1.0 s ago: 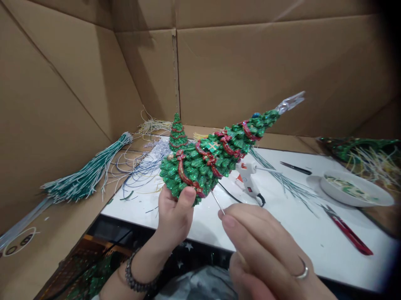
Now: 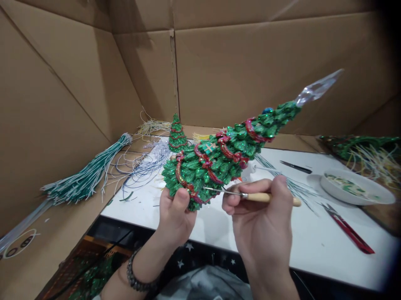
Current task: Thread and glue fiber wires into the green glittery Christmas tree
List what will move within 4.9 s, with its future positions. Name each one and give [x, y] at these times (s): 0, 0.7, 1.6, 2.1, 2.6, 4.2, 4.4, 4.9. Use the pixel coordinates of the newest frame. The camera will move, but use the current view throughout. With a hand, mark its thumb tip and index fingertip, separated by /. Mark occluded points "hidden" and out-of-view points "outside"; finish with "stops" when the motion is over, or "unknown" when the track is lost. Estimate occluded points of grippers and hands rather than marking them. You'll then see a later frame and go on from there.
green glittery Christmas tree with star topper: [219, 155] [216, 155] [219, 158] [217, 157] [215, 159] [232, 168] stops
wooden-handled awl: [257, 197] [274, 224] [268, 220] [258, 242] [265, 231] hidden hidden hidden
left hand: [185, 184]/[190, 162] [186, 181]/[189, 162] [189, 180]/[194, 165] [189, 183]/[192, 163] [194, 182]/[195, 164] [214, 181]/[210, 170] [218, 181]/[212, 170] [217, 185]/[209, 171]
right hand: [283, 171]/[247, 194] [328, 209]/[256, 211] [290, 199]/[246, 209] [290, 275]/[246, 220] [296, 234]/[245, 214] unknown

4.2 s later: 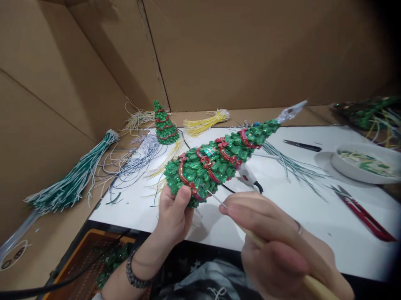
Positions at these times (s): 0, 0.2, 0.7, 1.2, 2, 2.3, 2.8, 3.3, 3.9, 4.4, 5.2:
green glittery Christmas tree with star topper: [213, 162] [212, 162] [213, 164] [210, 161] [215, 172] [213, 174] stops
wooden-handled awl: hidden hidden hidden hidden [248, 196] [261, 213] [260, 232] [250, 203] [247, 197] [245, 197] [247, 214]
left hand: [188, 181]/[189, 165] [193, 181]/[191, 165] [190, 187]/[186, 167] [192, 181]/[185, 160] [192, 185]/[195, 177] [192, 185]/[196, 180] [197, 187]/[198, 181] [195, 186]/[197, 178] [195, 186]/[200, 181] [196, 186]/[199, 179] [196, 186]/[197, 185]

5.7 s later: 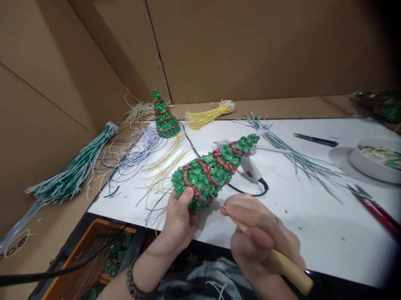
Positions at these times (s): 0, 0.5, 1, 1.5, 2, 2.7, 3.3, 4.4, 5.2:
wooden-handled awl: [246, 230] [250, 247] [250, 227] [248, 201] [251, 203] [247, 226] [246, 231] [254, 278] [246, 198]
left hand: [194, 182]/[197, 175] [194, 183]/[195, 178] [194, 183]/[194, 182] [196, 183]/[196, 175] [191, 181]/[198, 179] [195, 184]/[194, 175] [196, 185]/[195, 175] [193, 183]/[194, 184] [193, 183]/[196, 173]
right hand: [251, 233]/[224, 215] [240, 249]/[216, 215] [255, 213]/[223, 212] [262, 178]/[232, 194] [267, 179]/[240, 198] [261, 226]/[227, 211] [252, 219]/[222, 214] [225, 236]/[213, 219] [254, 173]/[229, 194]

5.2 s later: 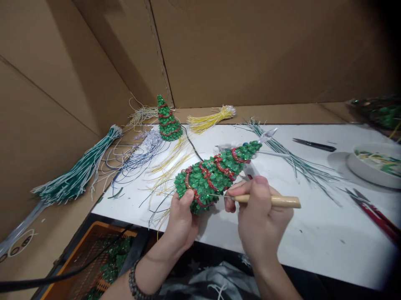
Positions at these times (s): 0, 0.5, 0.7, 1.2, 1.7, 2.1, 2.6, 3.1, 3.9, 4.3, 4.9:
wooden-handled awl: [249, 199] [248, 200] [256, 211] [250, 221] [247, 203] [256, 219] [246, 237] [248, 206] [248, 232] [247, 235] [249, 212]
left hand: [197, 184]/[199, 175] [195, 184]/[202, 183] [194, 184]/[199, 184] [198, 187]/[199, 181] [195, 186]/[202, 183] [195, 186]/[198, 182] [196, 186]/[197, 177] [195, 186]/[204, 187] [196, 188]/[198, 181] [196, 187]/[198, 179] [197, 187]/[202, 186]
right hand: [256, 175]/[232, 196] [260, 177]/[237, 196] [271, 191]/[240, 202] [257, 202]/[228, 209] [257, 181]/[234, 199] [275, 204]/[240, 209] [251, 229]/[223, 218] [258, 184]/[233, 200] [264, 231]/[228, 216] [260, 235]/[226, 217] [255, 189]/[231, 204]

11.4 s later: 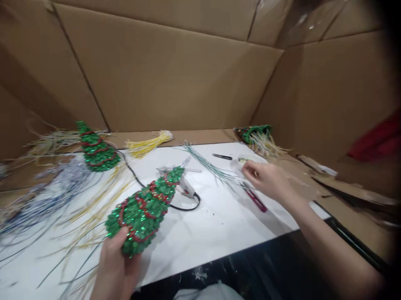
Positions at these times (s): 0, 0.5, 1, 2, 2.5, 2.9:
green glittery Christmas tree with star topper: [145, 211] [150, 207] [160, 220] [163, 212] [97, 192] outside
wooden-handled awl: [253, 172] [222, 213] [222, 213] [222, 213] hidden hidden
left hand: [135, 221]/[132, 207] [127, 221]/[130, 210] [138, 250]/[140, 237] [100, 252]/[134, 228] [26, 244]/[59, 204] unknown
right hand: [244, 172]/[245, 176] [205, 206]/[204, 202] [188, 216]/[179, 181] [197, 156]/[166, 166] [129, 124]/[112, 127] [107, 198]/[102, 206]

